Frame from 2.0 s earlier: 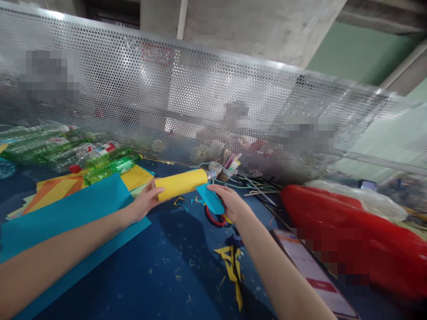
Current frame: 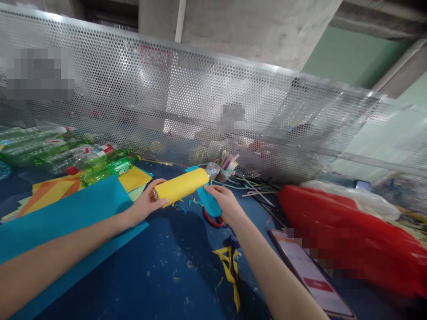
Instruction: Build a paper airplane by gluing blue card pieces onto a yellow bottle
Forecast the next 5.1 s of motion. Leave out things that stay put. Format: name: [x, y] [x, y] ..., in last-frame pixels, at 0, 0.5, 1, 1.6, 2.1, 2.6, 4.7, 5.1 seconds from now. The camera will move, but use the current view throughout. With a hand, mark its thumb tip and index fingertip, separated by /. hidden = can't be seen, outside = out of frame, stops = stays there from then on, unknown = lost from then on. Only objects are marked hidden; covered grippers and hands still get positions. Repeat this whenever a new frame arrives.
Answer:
yellow-wrapped bottle with blue wings: [182, 186] [185, 188] [184, 188] [177, 181] [185, 188] [168, 203] [168, 199] [177, 189]
left hand: [169, 200]/[167, 182] [172, 212]/[170, 187] [173, 215]/[171, 182] [171, 200]/[167, 181] [173, 196]/[175, 184] [161, 178]/[176, 184] unknown
right hand: [204, 186]/[205, 189] [206, 186]/[207, 187] [205, 185]/[206, 186] [209, 186]/[205, 188] [185, 193]/[185, 186] [175, 203]/[173, 194] [196, 186]/[184, 197] [177, 199]/[188, 189]

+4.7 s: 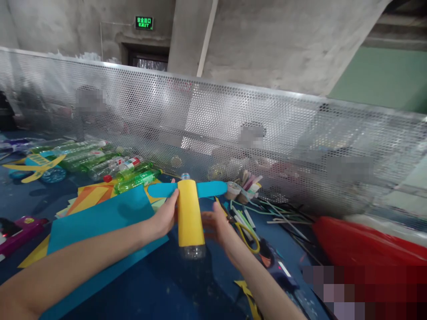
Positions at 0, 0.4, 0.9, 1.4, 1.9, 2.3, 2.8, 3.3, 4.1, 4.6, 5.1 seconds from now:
yellow-wrapped bottle with blue wings: [190, 214] [197, 205] [195, 205] [192, 200] [182, 190] [183, 192] [183, 191] [182, 191] stops
large blue card sheet: [103, 231] [103, 231] [103, 231] [103, 231] [103, 231] [103, 231] [103, 231] [103, 231] [103, 231] [109, 243] hidden
small blue card scrap: hidden hidden hidden hidden hidden hidden [220, 215] [212, 214] [205, 211] [221, 202] [222, 209]
right hand: [219, 204]/[205, 214] [198, 216]/[208, 207] [196, 222]/[202, 208] [193, 234]/[188, 226] [221, 219]/[218, 219] [228, 219]/[223, 215] [218, 225]/[213, 220] [219, 225]/[214, 220] [218, 225]/[211, 218] [238, 211]/[235, 205] [221, 215]/[223, 200]

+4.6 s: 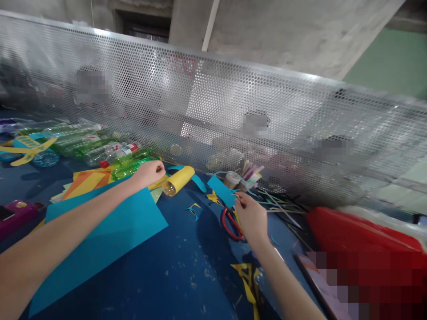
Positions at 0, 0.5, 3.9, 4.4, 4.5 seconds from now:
large blue card sheet: [105, 231] hidden [181, 220] stops
right hand: [238, 199]/[234, 194] [220, 203]/[223, 189] [211, 250]/[214, 254] [210, 242]/[219, 238] [209, 243]/[219, 239]

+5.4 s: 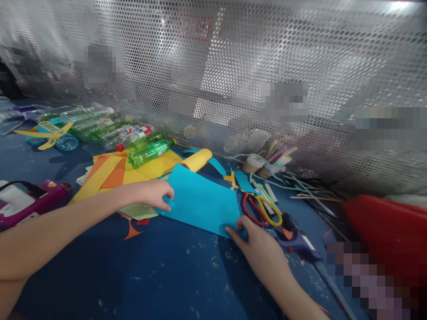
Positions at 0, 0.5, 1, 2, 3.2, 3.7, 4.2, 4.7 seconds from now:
left hand: [170, 209]/[168, 205] [170, 209]/[168, 204] [170, 210]/[167, 206] [170, 209]/[168, 206] [201, 251]/[211, 230] [201, 253]/[210, 232] [202, 252]/[210, 232] [197, 246]/[193, 235]
right hand: [228, 226]/[239, 231] [228, 226]/[239, 233] [229, 227]/[238, 233] [229, 227]/[238, 233] [228, 227]/[236, 234] [219, 247]/[208, 237] [220, 246]/[210, 236] [229, 244]/[222, 242]

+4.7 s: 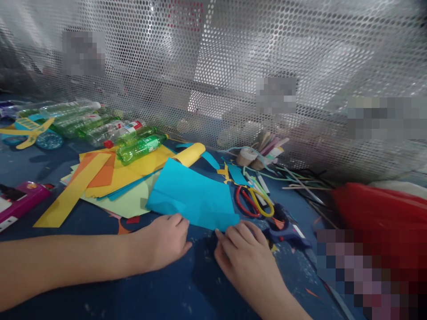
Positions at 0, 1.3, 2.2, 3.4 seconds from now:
left hand: [190, 241]/[186, 230] [178, 228]/[154, 226] [183, 243]/[187, 219] [181, 242]/[152, 233]
right hand: [222, 238]/[216, 236] [235, 239]/[237, 252] [228, 234]/[228, 235] [230, 228]/[235, 245]

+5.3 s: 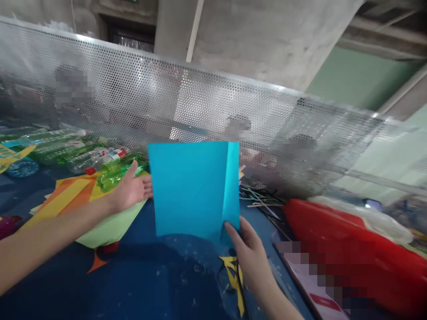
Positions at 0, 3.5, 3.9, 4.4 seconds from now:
large blue card sheet: [195, 191] [157, 164] [160, 166] [162, 169]
red and yellow handled scissors: hidden [216, 219] [207, 222] [208, 221]
left hand: [148, 171]/[157, 173] [145, 171]/[146, 168] [148, 173]/[149, 169] [151, 176]/[153, 171]
right hand: [225, 222]/[222, 212] [212, 197]/[202, 218] [197, 209]/[198, 230] [198, 207]/[200, 229]

